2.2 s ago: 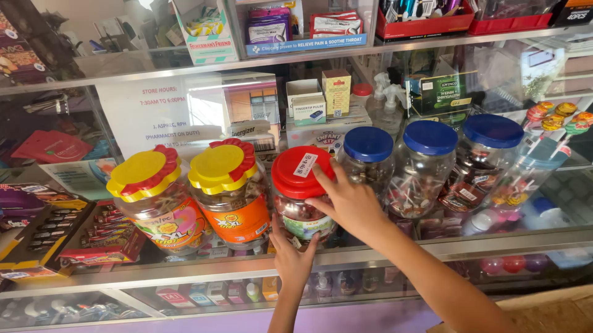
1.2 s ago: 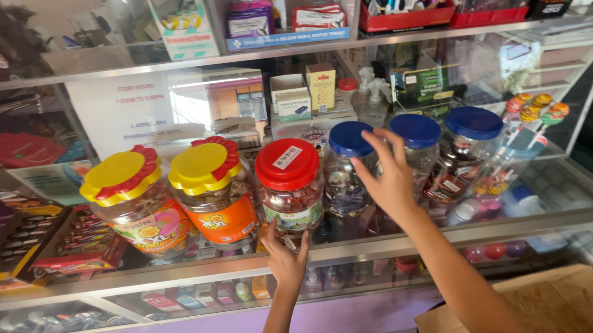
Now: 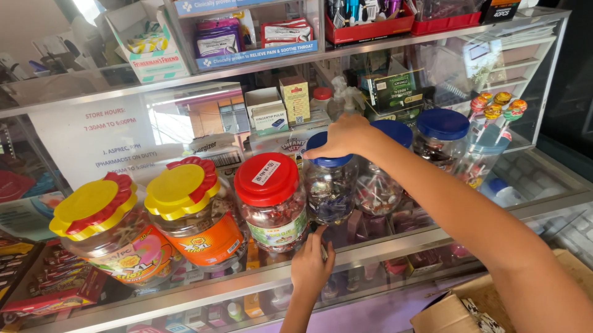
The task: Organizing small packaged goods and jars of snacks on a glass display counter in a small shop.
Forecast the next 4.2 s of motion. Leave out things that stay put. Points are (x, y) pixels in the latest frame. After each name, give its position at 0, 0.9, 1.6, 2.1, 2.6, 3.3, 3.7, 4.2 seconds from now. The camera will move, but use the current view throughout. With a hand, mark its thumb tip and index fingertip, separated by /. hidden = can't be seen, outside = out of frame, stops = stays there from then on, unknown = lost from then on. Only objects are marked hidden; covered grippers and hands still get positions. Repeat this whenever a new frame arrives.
red-lidded candy jar with green label: (272, 203) (272, 203) (272, 203) (282, 198) stops
blue-lidded jar of blue and gold candies: (330, 180) (347, 193) (348, 191) (348, 188) (339, 175) (348, 175) stops
blue-lidded jar of red lollipops: (382, 174) (382, 174) (382, 174) (382, 174) (382, 174) (420, 174) (422, 173) (413, 162)
left hand: (329, 244)/(323, 225) (327, 239)/(319, 226) (323, 237)/(308, 223) (306, 234)/(260, 230) (309, 235)/(262, 230) (373, 227)/(359, 204) (378, 227)/(362, 204) (378, 225)/(362, 203)
right hand: (308, 158)/(344, 136) (349, 185)/(325, 148) (375, 182)/(329, 143) (376, 177)/(326, 143) (366, 161)/(319, 132) (393, 154)/(402, 113) (420, 163)/(387, 126) (400, 133)/(395, 110)

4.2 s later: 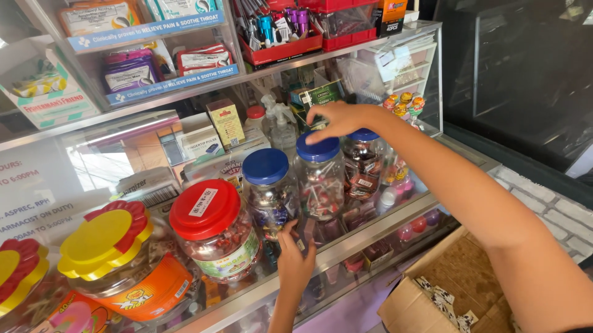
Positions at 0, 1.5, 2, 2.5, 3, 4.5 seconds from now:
blue-lidded jar of red lollipops: (321, 176) (332, 167) stops
light-blue lollipop tub with lollipops on top: (398, 134) (398, 134) (398, 134) (398, 134) (422, 138) (416, 140)
left hand: (312, 241)/(294, 221) (353, 232)/(340, 207) (372, 236)/(365, 214) (422, 217)/(394, 186) (419, 207)/(390, 181) (421, 211)/(405, 180)
right hand: (316, 150)/(310, 129) (375, 105)/(377, 101) (455, 149)/(453, 145) (427, 163)/(418, 167) (431, 173)/(420, 183) (396, 183)/(421, 163)

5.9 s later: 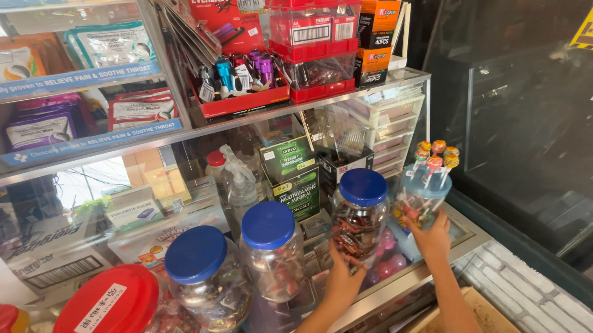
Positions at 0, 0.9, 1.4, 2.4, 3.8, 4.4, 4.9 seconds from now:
blue-lidded jar of red lollipops: (272, 252) (272, 252) (272, 252) (334, 232) (398, 253) stops
blue-lidded jar of chocolate bars: (359, 215) (399, 192) (401, 192) (404, 203) stops
light-blue lollipop tub with lollipops on top: (422, 192) (443, 182) (444, 180) (444, 192) stops
left hand: (364, 268)/(329, 239) (401, 243)/(368, 218) (399, 242)/(376, 213) (340, 290)/(312, 258) outside outside outside
right hand: (403, 219)/(440, 206) (422, 211)/(454, 201) (423, 215)/(458, 207) (334, 269)/(363, 230) outside outside outside

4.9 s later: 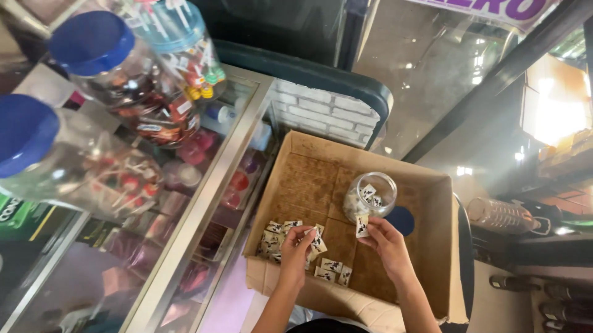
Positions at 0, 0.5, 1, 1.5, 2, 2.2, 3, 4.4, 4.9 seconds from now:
small cow-print candy packet: (362, 225) (381, 205) (381, 209) (389, 204) hidden hidden hidden hidden hidden
small cow-print candy packet: (316, 242) (343, 223) (345, 211) (346, 208) (360, 197) (372, 185) hidden hidden hidden
small cow-print candy packet: hidden hidden hidden hidden hidden hidden hidden (323, 210) (342, 188)
left hand: (313, 232)/(311, 230) (331, 217)/(330, 215) (336, 215)/(336, 211) (335, 212)/(335, 209) (351, 199)/(351, 196) (373, 187)/(371, 180) (309, 227)/(307, 222) (324, 208)/(322, 202) (340, 185)/(339, 182)
right hand: (371, 226)/(364, 220) (389, 208)/(387, 198) (391, 212)/(386, 204) (397, 203)/(394, 196) (410, 193)/(416, 181) (414, 202)/(415, 194) (326, 232)/(314, 220) (395, 194)/(396, 188) (404, 181)/(404, 171)

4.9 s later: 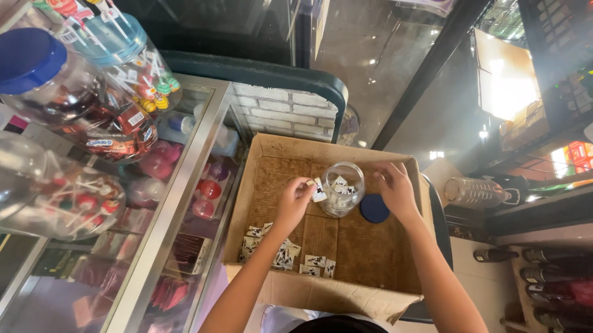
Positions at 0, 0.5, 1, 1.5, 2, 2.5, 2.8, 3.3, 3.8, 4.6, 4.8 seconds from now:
small cow-print candy packet: (317, 190) (337, 183) hidden hidden hidden hidden hidden hidden hidden hidden hidden
small cow-print candy packet: (329, 268) (329, 268) (329, 268) (335, 258) (340, 248) (353, 224) (365, 181) hidden hidden hidden hidden
small cow-print candy packet: (315, 261) (315, 261) (315, 261) (319, 260) (323, 259) (317, 229) (308, 212) (326, 190) (332, 179) hidden hidden
left hand: (315, 188)/(314, 184) (345, 181)/(339, 180) (300, 217)/(300, 213) (315, 254)/(318, 250) (319, 258)/(321, 254) (310, 228)/(312, 224) (300, 215)/(300, 211) (320, 192)/(320, 188) (335, 180)/(335, 166) (278, 250)/(281, 237) (280, 247)/(282, 240)
right hand: (377, 174)/(376, 164) (379, 198)/(376, 192) (334, 256)/(332, 252) (335, 266)/(331, 260) (348, 245)/(345, 245) (367, 221)/(361, 220) (371, 183)/(371, 173) (376, 181)/(376, 173) (387, 197)/(384, 190) (300, 265)/(289, 251) (302, 260)/(297, 253)

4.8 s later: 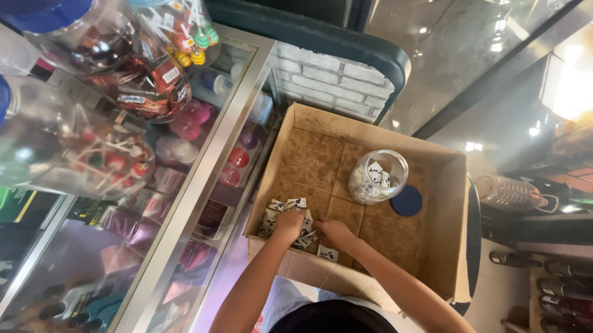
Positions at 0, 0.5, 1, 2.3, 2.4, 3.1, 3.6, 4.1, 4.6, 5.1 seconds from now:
small cow-print candy packet: hidden (342, 221) (394, 208) hidden hidden hidden hidden hidden hidden hidden
small cow-print candy packet: hidden (317, 215) (336, 192) hidden hidden hidden hidden hidden hidden hidden
small cow-print candy packet: hidden hidden hidden hidden hidden hidden (322, 224) (353, 217) (410, 176) hidden
small cow-print candy packet: hidden hidden hidden hidden hidden (296, 204) (296, 207) (315, 200) (337, 190) (361, 170)
left hand: (297, 219)/(300, 214) (317, 215)/(318, 212) (331, 199)/(330, 188) (385, 158)/(389, 143) (367, 156)/(370, 143) (287, 223)/(290, 206) (298, 217)/(292, 210) (316, 202)/(319, 199) (336, 198)/(336, 190) (355, 175)/(357, 167)
right hand: (319, 236)/(315, 229) (354, 219)/(347, 212) (402, 204)/(403, 193) (426, 193)/(423, 188) (418, 193)/(413, 190) (309, 237)/(304, 214) (320, 227)/(316, 221) (364, 216)/(358, 212) (423, 176)/(423, 169) (415, 171)/(421, 162)

